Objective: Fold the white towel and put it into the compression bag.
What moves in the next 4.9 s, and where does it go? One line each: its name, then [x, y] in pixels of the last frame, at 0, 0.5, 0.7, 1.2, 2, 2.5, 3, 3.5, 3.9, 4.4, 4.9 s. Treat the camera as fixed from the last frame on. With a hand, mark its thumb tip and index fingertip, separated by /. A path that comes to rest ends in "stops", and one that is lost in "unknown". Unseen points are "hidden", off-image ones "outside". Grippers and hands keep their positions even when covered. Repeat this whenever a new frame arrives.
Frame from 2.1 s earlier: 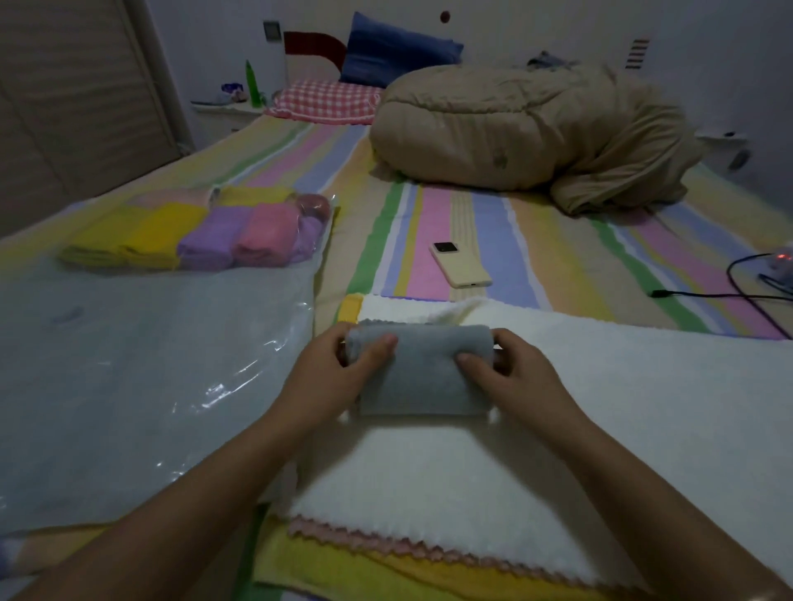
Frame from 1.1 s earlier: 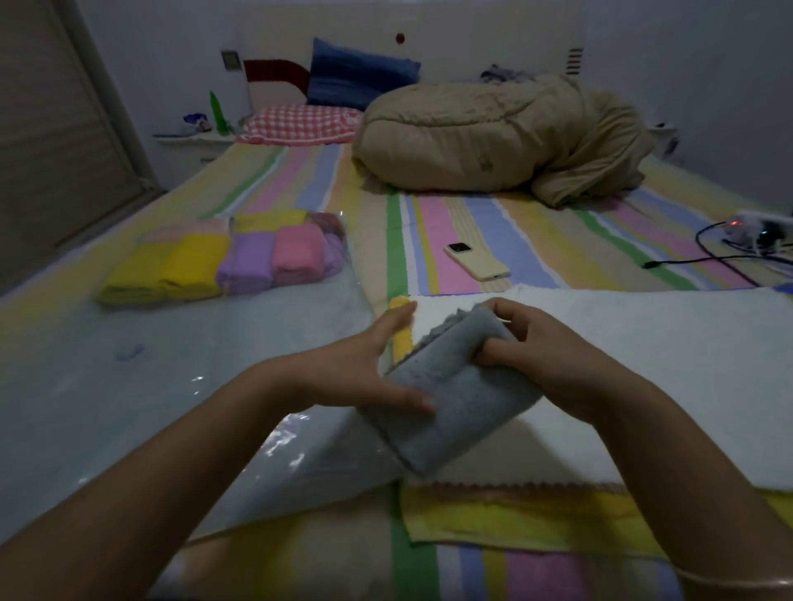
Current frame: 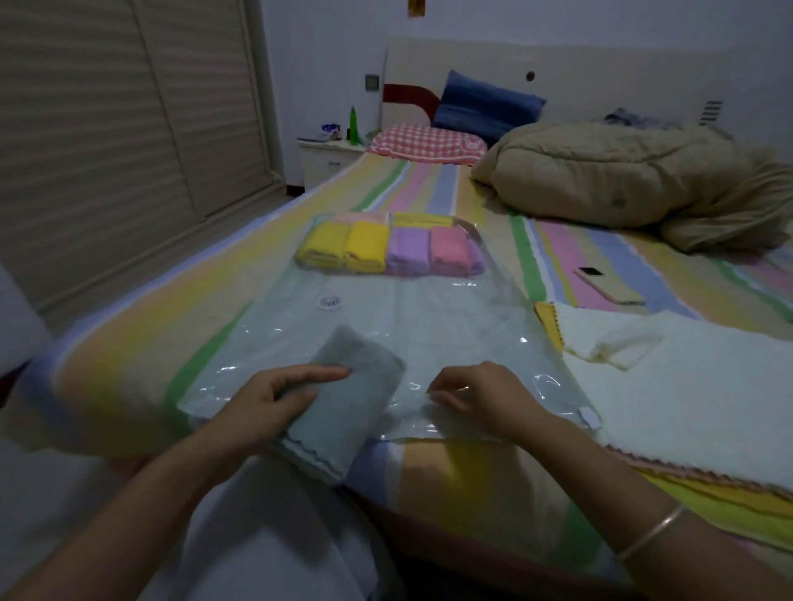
gray towel: [343, 403] [382, 329] [337, 329] [321, 308] [311, 271] [313, 269] [315, 270] [313, 271] stops
left hand: [321, 388]/[352, 373] [369, 320]/[382, 302] [341, 306]/[325, 286] [328, 331]/[331, 325] [331, 295]/[320, 259] [328, 307]/[323, 291] [326, 310]/[319, 286] [320, 285]/[314, 276] [353, 359]/[346, 340] [692, 404]/[691, 395] [612, 350]/[604, 312]
right hand: [433, 391]/[430, 387] [444, 299]/[439, 302] [438, 306]/[434, 306] [403, 356]/[393, 358] [396, 345]/[390, 353] [385, 399]/[389, 418] [371, 394]/[369, 403] [375, 385]/[378, 402] [396, 421]/[395, 428] [779, 445]/[763, 426] outside

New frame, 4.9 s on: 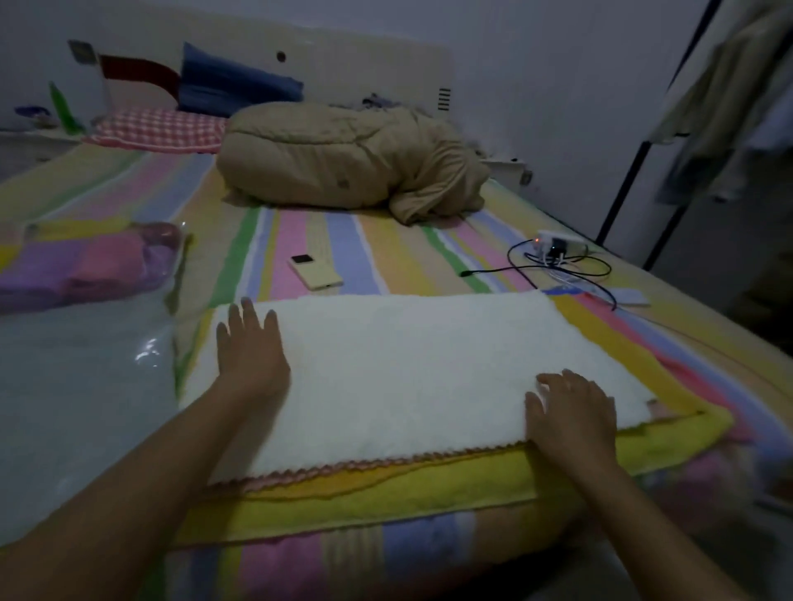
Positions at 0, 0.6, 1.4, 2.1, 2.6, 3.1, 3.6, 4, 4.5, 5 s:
white towel: [415, 378] [409, 380] [398, 392] [331, 395] [310, 399] [327, 391] [315, 383] [309, 380] [296, 387] [272, 389]
left hand: [272, 348]/[265, 308] [475, 384]/[482, 362] [379, 373]/[357, 382] [248, 401]/[256, 359] [210, 419]/[205, 384] [303, 400]/[295, 384] [405, 370]/[402, 360] [425, 396]/[403, 378] [255, 387]/[257, 361] [175, 422]/[204, 404]
right hand: [532, 391]/[541, 380] [627, 396]/[605, 370] [443, 338]/[418, 311] [276, 280]/[276, 273] [242, 302]/[235, 294] [341, 337]/[341, 316] [391, 328]/[396, 329] [385, 319]/[380, 299] [294, 287]/[301, 266] [223, 297]/[225, 280]

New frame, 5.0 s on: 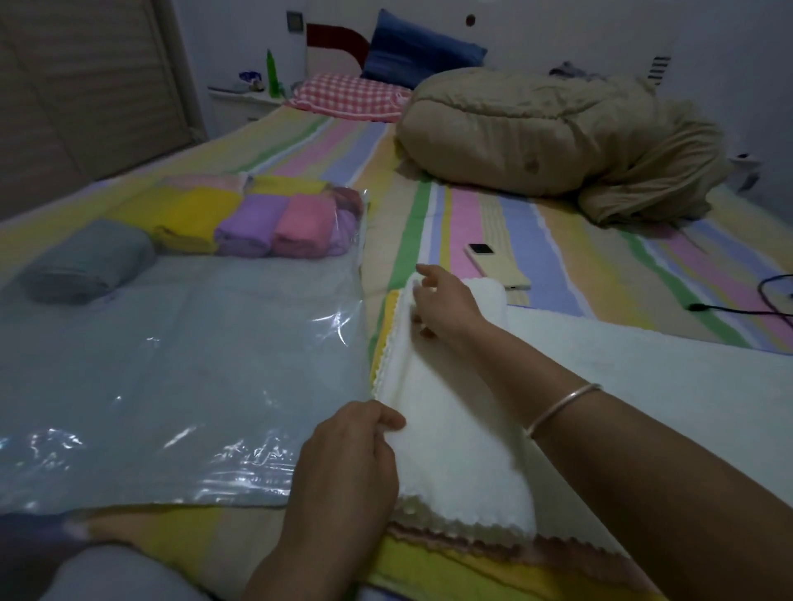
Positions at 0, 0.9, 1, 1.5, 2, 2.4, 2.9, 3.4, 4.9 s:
white towel: [452, 403] [489, 409] [501, 406] [613, 510] [595, 476] [574, 436] [493, 344] [473, 380] [84, 399]
left hand: [374, 427]/[404, 415] [460, 400]/[461, 366] [498, 437]/[489, 398] [507, 489]/[485, 473] [537, 499]/[548, 451] [493, 464]/[509, 412] [459, 303]/[446, 327] [429, 352]/[410, 348] [102, 330]/[128, 363]
right hand: [416, 282]/[417, 263] [501, 482]/[479, 427] [497, 493]/[475, 450] [613, 468]/[604, 474] [572, 443]/[576, 433] [576, 419]/[588, 360] [515, 313]/[520, 312] [497, 355]/[506, 372] [222, 368]/[263, 353]

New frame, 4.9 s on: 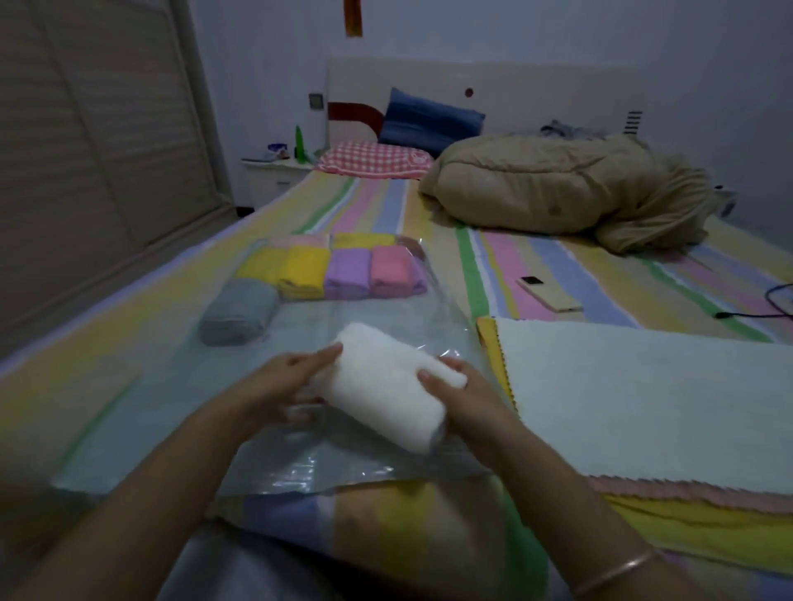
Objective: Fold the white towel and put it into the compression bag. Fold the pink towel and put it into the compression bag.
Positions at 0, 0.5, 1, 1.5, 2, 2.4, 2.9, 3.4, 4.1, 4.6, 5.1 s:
white towel: [388, 385] [368, 404] [373, 408] [324, 400] [342, 393] [293, 310] [296, 308] [303, 307] stops
white towel: [657, 403] [657, 403] [657, 403] [657, 403] [657, 403] [657, 403] [657, 403] [657, 403] [657, 403] [603, 394] [562, 402]
clear plastic compression bag: [304, 347] [304, 347] [304, 347] [325, 351] [323, 349] [324, 353] [344, 358] stops
left hand: [348, 349]/[339, 377] [357, 389]/[323, 382] [289, 484]/[294, 449] [273, 401]/[279, 404] [274, 345]/[275, 360] [215, 302]/[224, 309] [235, 333]/[213, 313] [386, 325]/[382, 301] [789, 464]/[777, 452] [761, 449]/[758, 451] [636, 351]/[648, 379]
right hand: [416, 374]/[428, 365] [347, 444]/[391, 377] [370, 433]/[395, 387] [336, 460]/[357, 378] [315, 377]/[368, 359] [278, 305]/[321, 292] [292, 315]/[315, 295] [392, 430]/[372, 415] outside outside [742, 412]/[707, 397]

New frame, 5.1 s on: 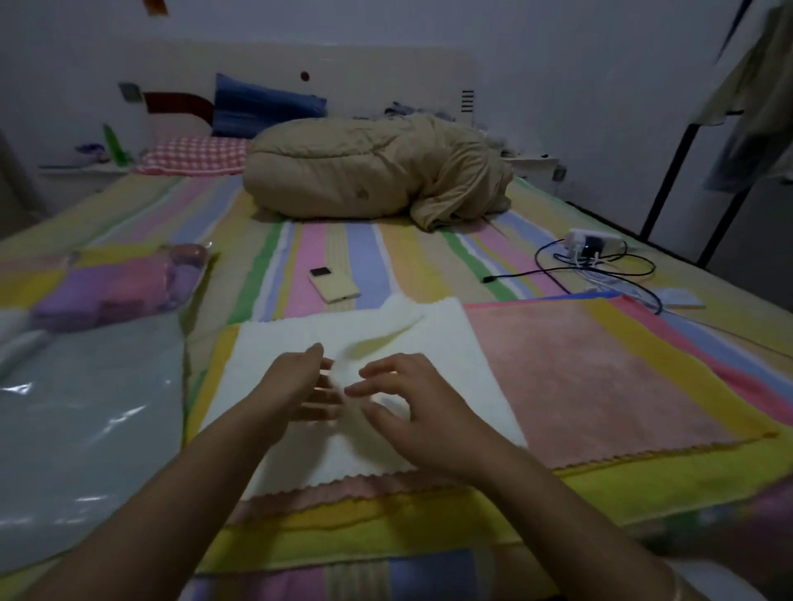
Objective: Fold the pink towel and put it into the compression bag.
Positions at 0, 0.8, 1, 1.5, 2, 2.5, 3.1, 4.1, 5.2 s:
white towel: [365, 390] [377, 420] [368, 421] [366, 419] [358, 406] [340, 401] [318, 398] [320, 407] [301, 374]
left hand: [319, 345]/[341, 370] [314, 400]/[330, 401] [271, 411]/[284, 394] [208, 425]/[223, 404] [312, 396]/[312, 367] [380, 395]/[386, 376] [426, 405]/[409, 405] [208, 433]/[209, 404] [207, 460]/[234, 401]
right hand: [367, 398]/[348, 386] [353, 276]/[359, 279] [302, 281]/[311, 283] [253, 314]/[259, 315] [310, 378]/[308, 342] [414, 328]/[412, 312] [415, 311]/[401, 304] [268, 313]/[267, 298] [336, 395]/[303, 377]

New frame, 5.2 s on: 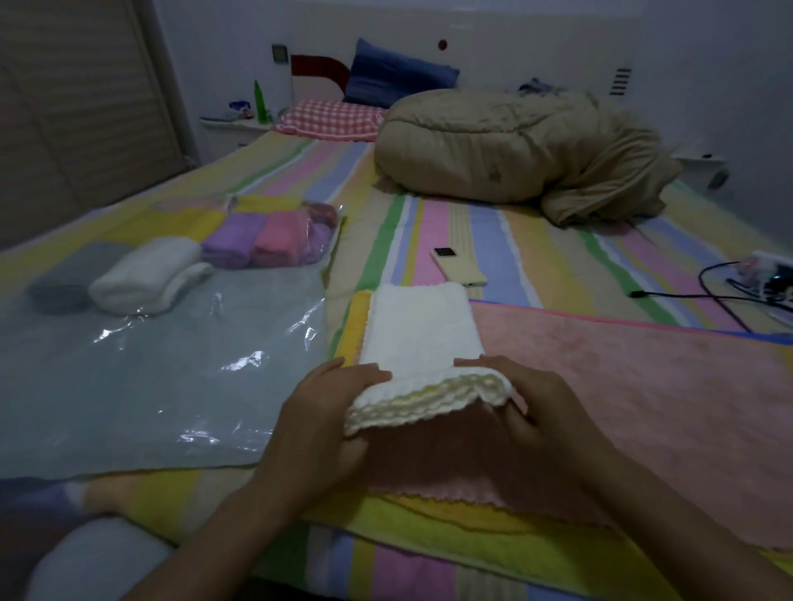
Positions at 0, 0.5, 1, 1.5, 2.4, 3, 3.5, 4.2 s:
white towel: [421, 353] [433, 385] [434, 382] [426, 343] [427, 360] [386, 391] [128, 346] [163, 430]
left hand: [361, 424]/[387, 373] [394, 374]/[370, 407] [432, 456]/[447, 389] [417, 329]/[414, 338] [435, 345]/[442, 325] [362, 362]/[377, 356] [90, 317]/[148, 304] [146, 400]/[153, 400]
right hand: [487, 391]/[457, 365] [479, 392]/[471, 401] [477, 382]/[475, 395] [463, 344]/[468, 324] [451, 343]/[488, 347] [428, 412]/[437, 381] [201, 369]/[207, 302] [209, 412]/[217, 357]

